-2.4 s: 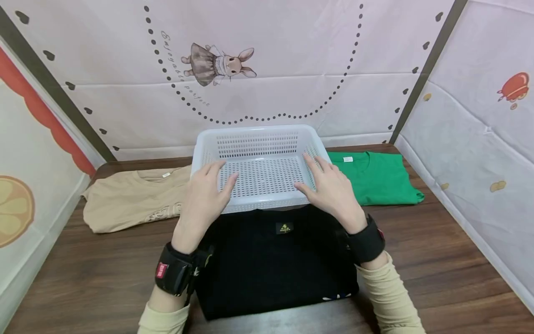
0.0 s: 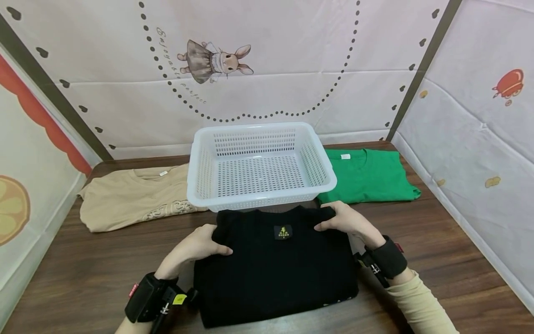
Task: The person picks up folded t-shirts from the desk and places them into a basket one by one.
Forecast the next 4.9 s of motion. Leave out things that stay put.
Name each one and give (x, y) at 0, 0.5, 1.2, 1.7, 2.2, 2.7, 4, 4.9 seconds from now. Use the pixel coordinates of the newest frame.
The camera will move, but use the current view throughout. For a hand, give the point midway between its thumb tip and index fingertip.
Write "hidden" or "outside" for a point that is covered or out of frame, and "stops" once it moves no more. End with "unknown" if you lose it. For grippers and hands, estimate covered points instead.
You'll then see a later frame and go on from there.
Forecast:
black folded t-shirt: (276, 265) (274, 263) (265, 223) (261, 196) (259, 175) (262, 158) (261, 160) (258, 162)
left hand: (220, 244) (215, 253) (200, 221) (194, 190) (191, 169) (187, 149) (199, 150) (201, 159)
right hand: (304, 222) (318, 225) (320, 194) (314, 168) (316, 153) (320, 144) (303, 145) (296, 148)

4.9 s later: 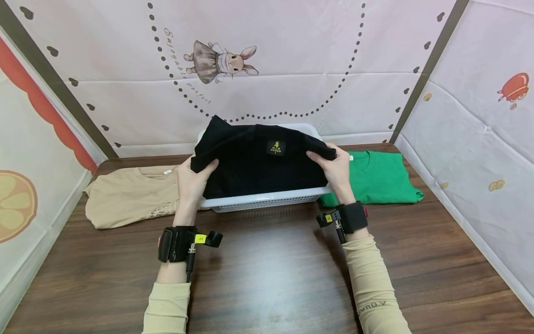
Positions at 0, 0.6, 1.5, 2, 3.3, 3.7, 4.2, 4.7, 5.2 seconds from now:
beige folded t-shirt: (138, 196) (138, 196) (138, 196) (138, 196) (143, 195) (145, 206) (142, 241) (145, 262) (158, 271)
left hand: (205, 158) (203, 157) (200, 155) (194, 152) (190, 190) (191, 200) (197, 233) (205, 255) (216, 268)
right hand: (300, 149) (294, 146) (296, 145) (296, 147) (277, 199) (282, 196) stops

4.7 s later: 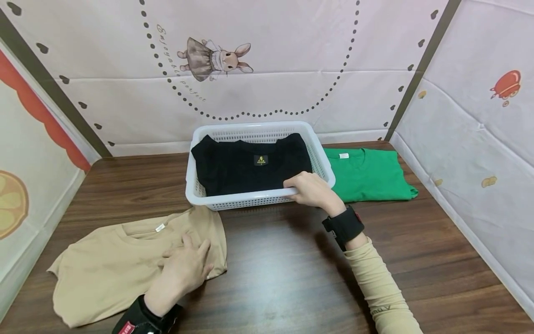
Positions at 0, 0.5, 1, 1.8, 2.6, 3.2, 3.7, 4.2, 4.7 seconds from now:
beige folded t-shirt: (136, 262) (151, 269) (177, 266) (190, 263) (212, 260) (237, 256) (255, 253) (265, 252) (267, 252)
left hand: (200, 254) (211, 267) (230, 274) (175, 262) (197, 261) (222, 258) (240, 254) (242, 243) (202, 239)
right hand: (278, 195) (277, 195) (277, 195) (227, 248) (252, 259) (279, 255) (297, 249) (301, 230) (306, 227)

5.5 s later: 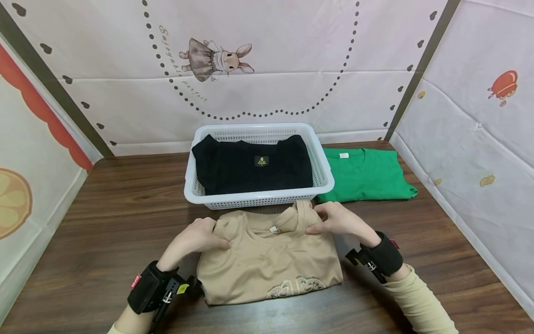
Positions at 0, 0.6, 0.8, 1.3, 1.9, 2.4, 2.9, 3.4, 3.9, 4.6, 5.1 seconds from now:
beige folded t-shirt: (268, 255) (265, 238) (264, 228) (261, 199) (258, 167) (258, 156) (258, 155) (260, 160) (260, 161) (259, 164) (258, 170)
left hand: (215, 242) (215, 237) (214, 223) (201, 189) (192, 152) (190, 142) (195, 144) (202, 149) (203, 151) stops
right hand: (302, 226) (304, 211) (308, 202) (313, 179) (309, 144) (306, 134) (303, 135) (298, 141) (295, 144) (297, 148) (297, 149)

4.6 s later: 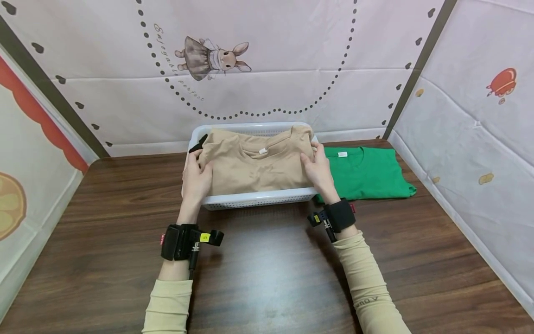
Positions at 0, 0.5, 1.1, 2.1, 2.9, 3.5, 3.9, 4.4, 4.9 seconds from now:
green folded t-shirt: (366, 173) (366, 173) (366, 173) (365, 178) (369, 207) (367, 222) (368, 227) (366, 228) (362, 232)
left hand: (197, 155) (198, 154) (239, 192) (240, 199) (242, 197) (242, 197) (242, 197) (242, 197) (243, 193)
right hand: (295, 147) (296, 148) (319, 147) (311, 181) (318, 212) (316, 229) (314, 237) (313, 243) (309, 244)

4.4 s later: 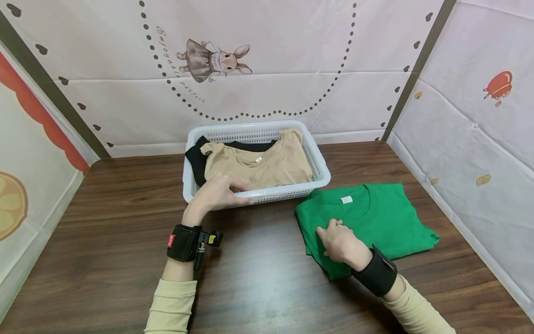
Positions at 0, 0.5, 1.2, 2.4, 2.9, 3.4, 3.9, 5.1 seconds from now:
green folded t-shirt: (366, 226) (362, 230) (354, 232) (338, 238) (327, 242) (314, 247) (304, 249) (294, 253)
left hand: (243, 197) (243, 193) (310, 225) (295, 248) (284, 249) (274, 249) (264, 252) (259, 252)
right hand: (313, 243) (309, 244) (361, 211) (346, 218) (337, 221) (325, 226) (317, 229) (315, 232)

